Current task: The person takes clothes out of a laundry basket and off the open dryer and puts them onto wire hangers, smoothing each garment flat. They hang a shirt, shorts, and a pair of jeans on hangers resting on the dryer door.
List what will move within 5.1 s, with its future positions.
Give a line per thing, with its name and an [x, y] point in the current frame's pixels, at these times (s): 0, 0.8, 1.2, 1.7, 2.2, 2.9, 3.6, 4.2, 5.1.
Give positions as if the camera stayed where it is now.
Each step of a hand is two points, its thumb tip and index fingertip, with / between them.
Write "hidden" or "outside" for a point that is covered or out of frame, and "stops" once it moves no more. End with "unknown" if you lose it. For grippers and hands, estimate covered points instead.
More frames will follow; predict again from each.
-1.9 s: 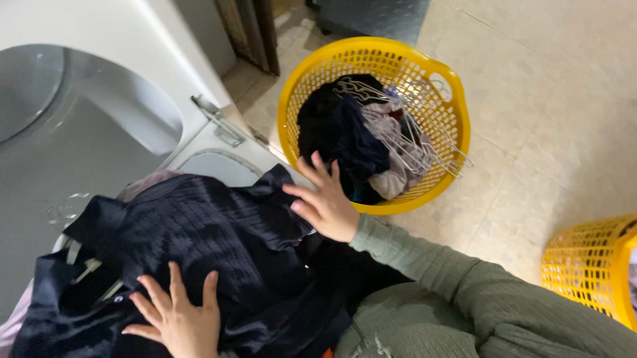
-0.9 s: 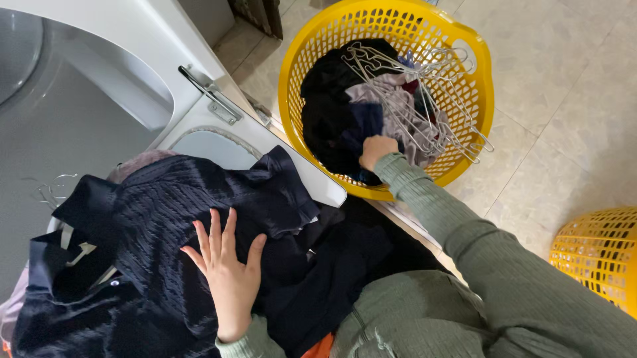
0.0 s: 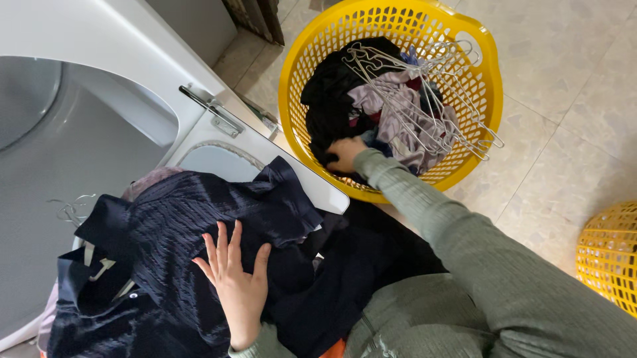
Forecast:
lilac shorts with maroon waistband: [383, 97] [373, 107] [337, 141] hidden [211, 335] [183, 345] outside outside [188, 314]
left hand: [268, 246]/[237, 224] [263, 251]/[232, 229] [257, 253]/[225, 232] [258, 269]/[224, 246] [203, 320]/[184, 308] [163, 337]/[126, 312] outside outside outside/[124, 337]
right hand: [330, 164]/[331, 148] [367, 120]/[378, 105] [357, 123]/[357, 129] [335, 266]/[297, 201] [300, 288]/[260, 240] [234, 250]/[218, 218] [204, 215]/[193, 210] [199, 210]/[170, 219] [158, 158]/[129, 122]

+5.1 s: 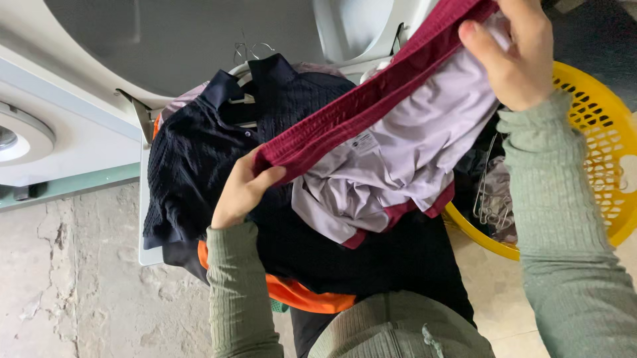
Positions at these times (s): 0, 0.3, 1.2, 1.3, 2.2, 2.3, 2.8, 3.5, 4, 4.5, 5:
lilac shorts with maroon waistband: [383, 149] [339, 201] [344, 165] [335, 164] [349, 160] [349, 160] [349, 160] [349, 160] [335, 162] [338, 166] [338, 178]
white wire hanger: hidden hidden hidden hidden [532, 177] [539, 171] [559, 114] [331, 102] [293, 83] [285, 74] [294, 20]
left hand: [281, 172]/[281, 143] [201, 183]/[218, 158] [324, 162]/[301, 136] [323, 162]/[301, 137] [323, 164]/[299, 142] [322, 163]/[299, 142] [325, 163]/[310, 144] [347, 208]/[336, 172] [326, 219]/[324, 194] [284, 183]/[291, 178] [261, 91]/[269, 92]
right hand: [466, 40]/[477, 5] [479, 126]/[450, 104] [375, 158]/[387, 124] [386, 157]/[397, 124] [535, 178]/[542, 177] [537, 172]/[543, 171] [543, 147]/[547, 134] [328, 157]/[333, 138] [389, 80]/[403, 65] [409, 97]/[422, 86] [421, 131]/[432, 121]

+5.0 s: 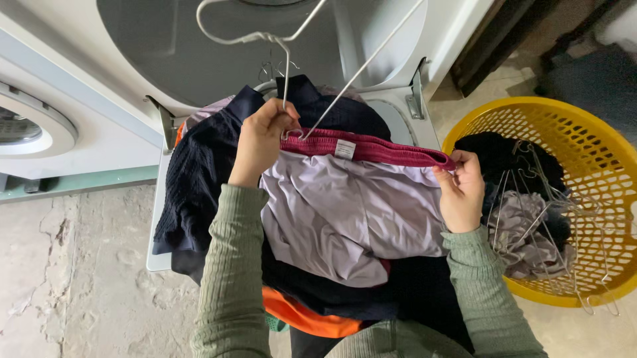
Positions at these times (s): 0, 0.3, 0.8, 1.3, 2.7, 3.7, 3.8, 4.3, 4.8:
lilac shorts with maroon waistband: [348, 204] [350, 204] [359, 205] [356, 209] [398, 201] [364, 221] [364, 221] [369, 220] [371, 221]
white wire hanger: [323, 55] [344, 43] [370, 103] [383, 121] [395, 121] [338, 169] [336, 170] [343, 171] [350, 168]
left hand: [285, 117]/[292, 118] [303, 106]/[306, 109] [299, 142]/[302, 144] [319, 136]/[337, 121] [335, 140]/[339, 130] [284, 190]/[287, 180] [285, 191]/[287, 179] [291, 193]/[295, 181] [297, 190]/[301, 179]
right hand: [436, 167]/[447, 158] [442, 161]/[452, 153] [470, 146]/[476, 133] [455, 153]/[460, 146] [583, 132]/[590, 120] [507, 164]/[515, 158] [511, 165]/[517, 158] [524, 166]/[525, 161] [531, 165]/[528, 161]

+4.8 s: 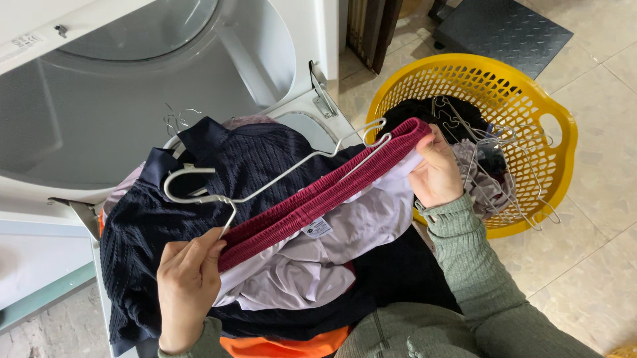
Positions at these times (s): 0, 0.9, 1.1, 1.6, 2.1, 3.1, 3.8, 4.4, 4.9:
lilac shorts with maroon waistband: [318, 231] [312, 233] [312, 233] [313, 232] [253, 279] [250, 225] [234, 218] [242, 214] [242, 214]
white wire hanger: [269, 197] [273, 200] [282, 196] [297, 153] [197, 190] [193, 147] stops
left hand: [222, 241]/[220, 229] [226, 226]/[229, 223] [218, 232]/[214, 220] [161, 274]/[172, 262] [11, 339]/[33, 321] [208, 211]/[172, 197] [214, 227]/[178, 205] [332, 208]/[316, 178] [328, 207]/[315, 180]
right hand: [423, 133]/[419, 130] [374, 158]/[365, 133] [383, 144]/[383, 137] [395, 127]/[397, 129] [323, 164]/[326, 166] [274, 186]/[267, 151] [301, 181]/[295, 158] [457, 181]/[474, 184] [465, 174]/[476, 181]

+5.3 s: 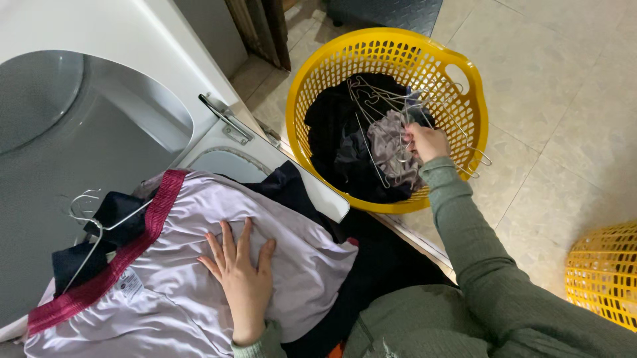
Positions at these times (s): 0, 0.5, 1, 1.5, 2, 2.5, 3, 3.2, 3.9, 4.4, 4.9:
white wire hanger: [408, 129] [324, 153] [240, 168] [251, 164] [229, 169] [204, 182] [180, 188] [115, 212] [65, 254] [81, 248] [98, 250]
black shorts with blue trim and white drawstring: hidden hidden [345, 156] [345, 156] [349, 133] [316, 166] [279, 219] [277, 220] [283, 221] [272, 223] [279, 217]
white wire hanger: hidden hidden hidden hidden hidden [409, 155] [409, 155] [406, 157] [406, 99] [439, 129] [424, 90]
left hand: [272, 244]/[250, 222] [245, 272]/[245, 240] [248, 252]/[249, 243] [251, 246]/[250, 236] [238, 245]/[233, 234] [255, 265]/[240, 265] [235, 287]/[227, 283] [208, 314]/[201, 303] [211, 328]/[197, 329] [214, 324]/[193, 325] [216, 320]/[203, 321]
right hand: [411, 126]/[405, 134] [298, 206]/[301, 204] [307, 166]/[304, 159] [329, 147]/[323, 122] [373, 109]/[372, 106] [324, 193]/[321, 180] [331, 202]/[316, 174] [385, 164]/[371, 132] [413, 97]/[394, 85] [437, 135]/[410, 114] [381, 103]/[383, 65]

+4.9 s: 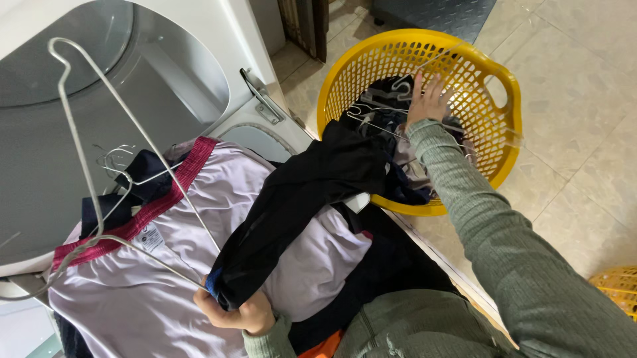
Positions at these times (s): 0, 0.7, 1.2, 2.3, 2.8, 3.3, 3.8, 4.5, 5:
white wire hanger: [129, 194] [129, 196] [125, 232] [88, 261] [145, 241] [157, 206] [38, 241] [77, 268] [73, 279]
black shorts with blue trim and white drawstring: [299, 194] [297, 180] [271, 208] [264, 252] [259, 237] [261, 246] [242, 246] [184, 278] [201, 206]
white wire hanger: [458, 94] [420, 78] [420, 78] [420, 78] [420, 78] [420, 78] [420, 78] hidden hidden
left hand: [226, 280]/[213, 279] [221, 275]/[204, 273] [207, 307]/[182, 316] [199, 317]/[191, 340] [247, 248]/[218, 266] [255, 242]/[233, 254] [192, 305]/[181, 329] [124, 332]/[137, 326] [270, 259]/[247, 253]
right hand: [412, 102]/[421, 64] [365, 103]/[370, 102] [279, 277]/[256, 263] [293, 207]/[272, 192] [296, 291]/[273, 269] [288, 171]/[294, 149] [336, 156]/[327, 155] [273, 142]/[251, 127] [301, 159]/[252, 38]

